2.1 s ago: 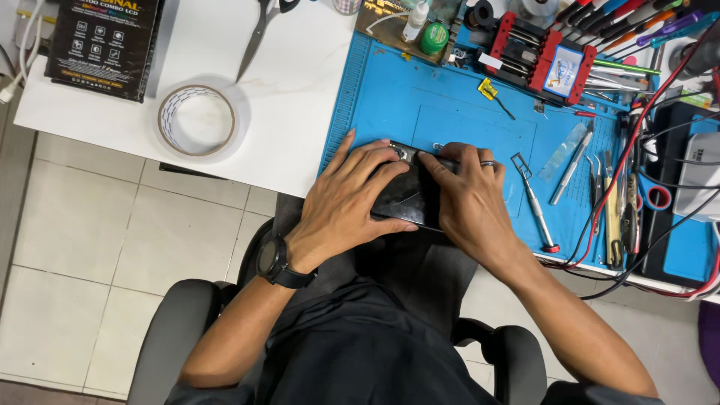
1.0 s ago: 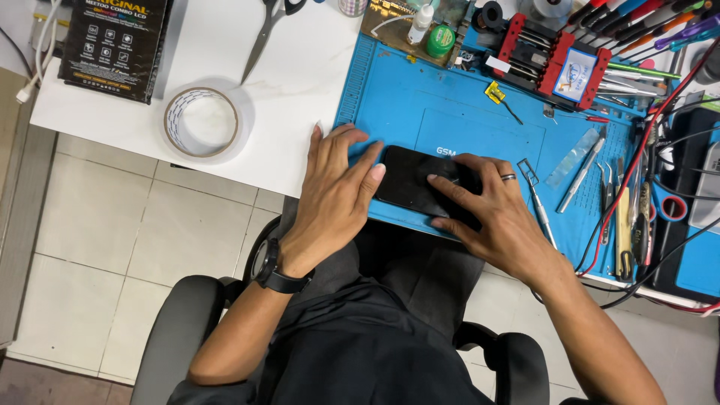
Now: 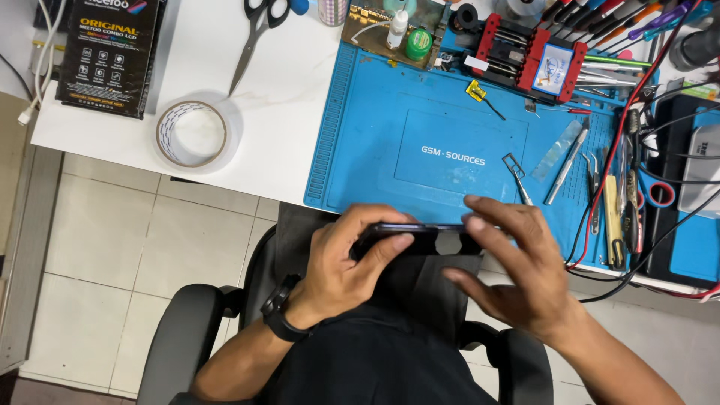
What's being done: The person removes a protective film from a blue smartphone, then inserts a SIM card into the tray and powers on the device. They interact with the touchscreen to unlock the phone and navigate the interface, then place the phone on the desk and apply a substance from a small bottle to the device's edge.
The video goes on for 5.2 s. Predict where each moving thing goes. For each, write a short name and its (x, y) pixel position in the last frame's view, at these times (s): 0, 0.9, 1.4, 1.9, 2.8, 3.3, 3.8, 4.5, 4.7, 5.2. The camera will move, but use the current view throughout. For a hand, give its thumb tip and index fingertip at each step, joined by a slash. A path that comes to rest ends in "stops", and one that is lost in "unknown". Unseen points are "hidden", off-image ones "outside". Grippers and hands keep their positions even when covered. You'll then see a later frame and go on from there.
blue smartphone: (416, 240) (405, 320) (402, 333) (375, 330) (378, 328) (424, 298) (428, 312) (417, 325) (408, 323) (410, 344)
left hand: (406, 244)/(404, 226) (384, 330)/(380, 309) (399, 347)/(396, 324) (407, 358)/(405, 333) (410, 356)/(412, 334) (381, 307)/(425, 254) (430, 337)/(449, 294) (415, 346)/(419, 317) (391, 345)/(408, 313) (398, 365)/(416, 339)
right hand: (446, 277)/(472, 229) (451, 339)/(465, 313) (423, 356)/(442, 300) (421, 358)/(423, 344) (424, 355)/(431, 341) (480, 316)/(503, 300) (456, 323)/(478, 302) (459, 335)/(449, 319) (469, 329)/(472, 310) (431, 366)/(433, 335)

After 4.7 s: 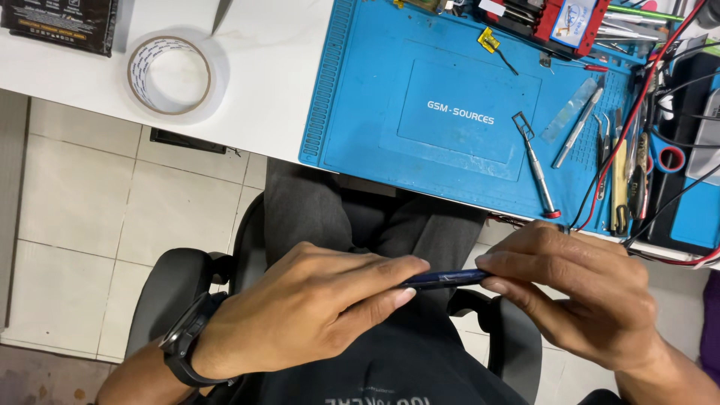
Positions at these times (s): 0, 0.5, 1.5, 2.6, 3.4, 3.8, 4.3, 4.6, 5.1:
blue smartphone: (422, 282) (425, 303) (415, 312) (426, 321) (427, 324) (427, 323) (426, 323) (425, 322) (429, 330)
left hand: (407, 303)/(423, 271) (415, 324)/(434, 297) (402, 327)/(414, 306) (407, 338)/(418, 311) (411, 343)/(423, 311) (415, 344)/(423, 315) (416, 342)/(422, 315) (413, 341)/(419, 314) (411, 340)/(416, 325)
right hand: (486, 289)/(490, 269) (445, 326)/(449, 294) (438, 338)/(437, 306) (456, 349)/(477, 317) (457, 344)/(485, 333) (457, 339)/(469, 332) (463, 339)/(464, 331) (466, 335)/(463, 327) (456, 351)/(475, 316)

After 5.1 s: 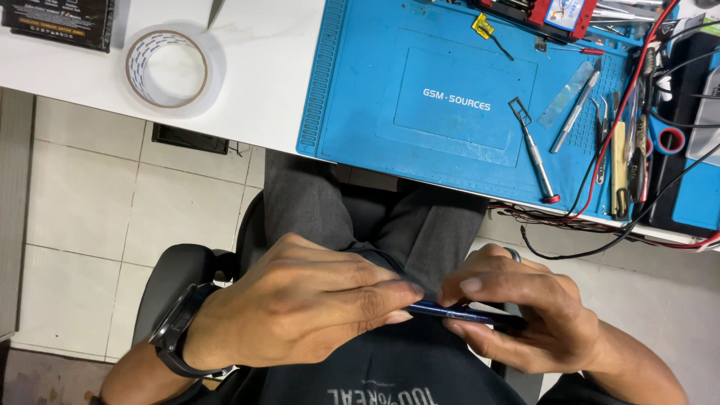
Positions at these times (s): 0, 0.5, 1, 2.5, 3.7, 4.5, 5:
blue smartphone: (425, 309) (424, 304) (420, 309) (415, 303) (415, 304) (419, 280) (414, 249)
left hand: (407, 317)/(411, 302) (407, 319)/(412, 298) (407, 320)/(414, 297) (402, 314)/(409, 294) (403, 309)/(408, 298) (408, 289)/(409, 278) (416, 291)/(427, 270)
right hand: (454, 332)/(471, 294) (452, 334)/(473, 313) (456, 344)/(470, 342) (459, 328)/(447, 300) (453, 325)/(439, 304) (453, 309)/(447, 279) (469, 258)/(466, 264)

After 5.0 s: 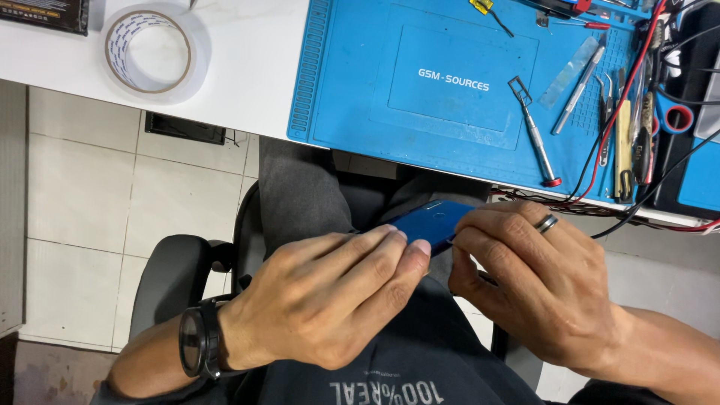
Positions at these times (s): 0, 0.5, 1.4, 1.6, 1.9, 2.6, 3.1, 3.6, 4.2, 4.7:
blue smartphone: (407, 234) (408, 233) (420, 222) (419, 215) (417, 215) (405, 251) (391, 287) (391, 297) stops
scrap of clear protective film: hidden hidden (491, 227) (519, 218) (499, 242) hidden hidden hidden hidden hidden
left hand: (408, 277)/(421, 255) (416, 297)/(432, 263) (413, 272)/(418, 252) (407, 261)/(405, 242) (406, 258)/(400, 239) (411, 293)/(404, 282) (392, 321)/(397, 315) (404, 321)/(403, 345) (405, 337)/(405, 344) (401, 340)/(406, 333)
right hand: (465, 242)/(463, 248) (482, 243)/(480, 256) (497, 236)/(510, 232) (522, 221)/(541, 221) (501, 254)/(534, 219) (471, 285)/(467, 264) (479, 377)/(526, 371) (520, 367)/(454, 351) (495, 368)/(462, 357) (513, 376)/(485, 364)

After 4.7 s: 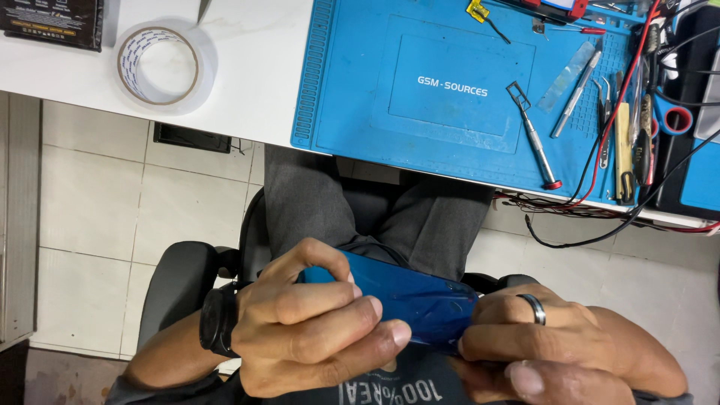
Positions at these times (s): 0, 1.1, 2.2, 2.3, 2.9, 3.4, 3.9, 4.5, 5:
blue smartphone: (394, 301) (397, 297) (408, 286) (411, 284) (403, 258) (400, 241) (402, 242) (383, 312) (375, 319)
left hand: (399, 341)/(404, 334) (394, 332)/(395, 318) (410, 293)/(401, 285) (409, 284)/(401, 278) (398, 253)/(394, 242) (398, 231)/(392, 226) (395, 224)/(395, 224) (388, 277)/(381, 288) (388, 287)/(371, 303)
right hand: (510, 376)/(483, 365) (455, 364)/(514, 342) (484, 339)/(478, 315) (492, 352)/(497, 338) (477, 290)/(474, 271) (447, 261)/(453, 247) (459, 256)/(470, 233) (409, 314)/(404, 309) (406, 319)/(397, 305)

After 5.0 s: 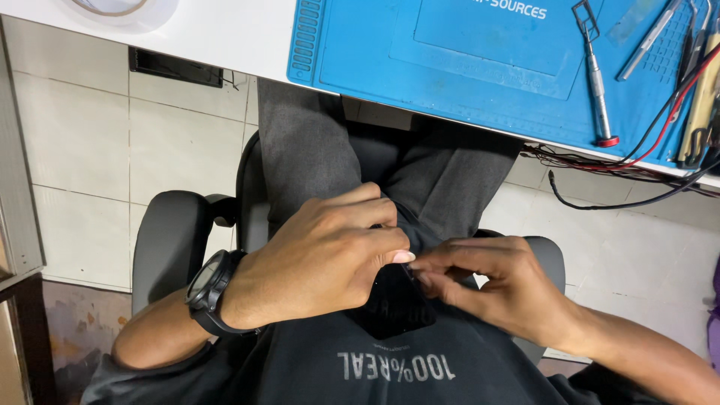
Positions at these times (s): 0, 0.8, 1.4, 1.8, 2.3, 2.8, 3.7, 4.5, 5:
blue smartphone: (389, 288) (390, 289) (389, 288) (392, 289) (392, 286) (403, 274) (454, 47) (435, 48) (428, 55)
scrap of clear protective film: hidden hidden (464, 244) (439, 243) (435, 254) (459, 258) (516, 153) (454, 166) hidden
left hand: (406, 253)/(385, 270) (409, 254)/(385, 265) (412, 253)/(385, 263) (412, 254)/(388, 264) (411, 252)/(389, 261) (417, 240)/(410, 248) (466, 114)/(472, 65) (395, 139)/(395, 135) (214, 125)/(237, 134)
right hand: (424, 289)/(413, 272) (423, 286)/(430, 267) (436, 281)/(465, 259) (424, 289)/(440, 255) (423, 286)/(440, 258) (463, 274)/(484, 250) (531, 161)/(512, 165) (463, 163)/(458, 166) (394, 109)/(378, 132)

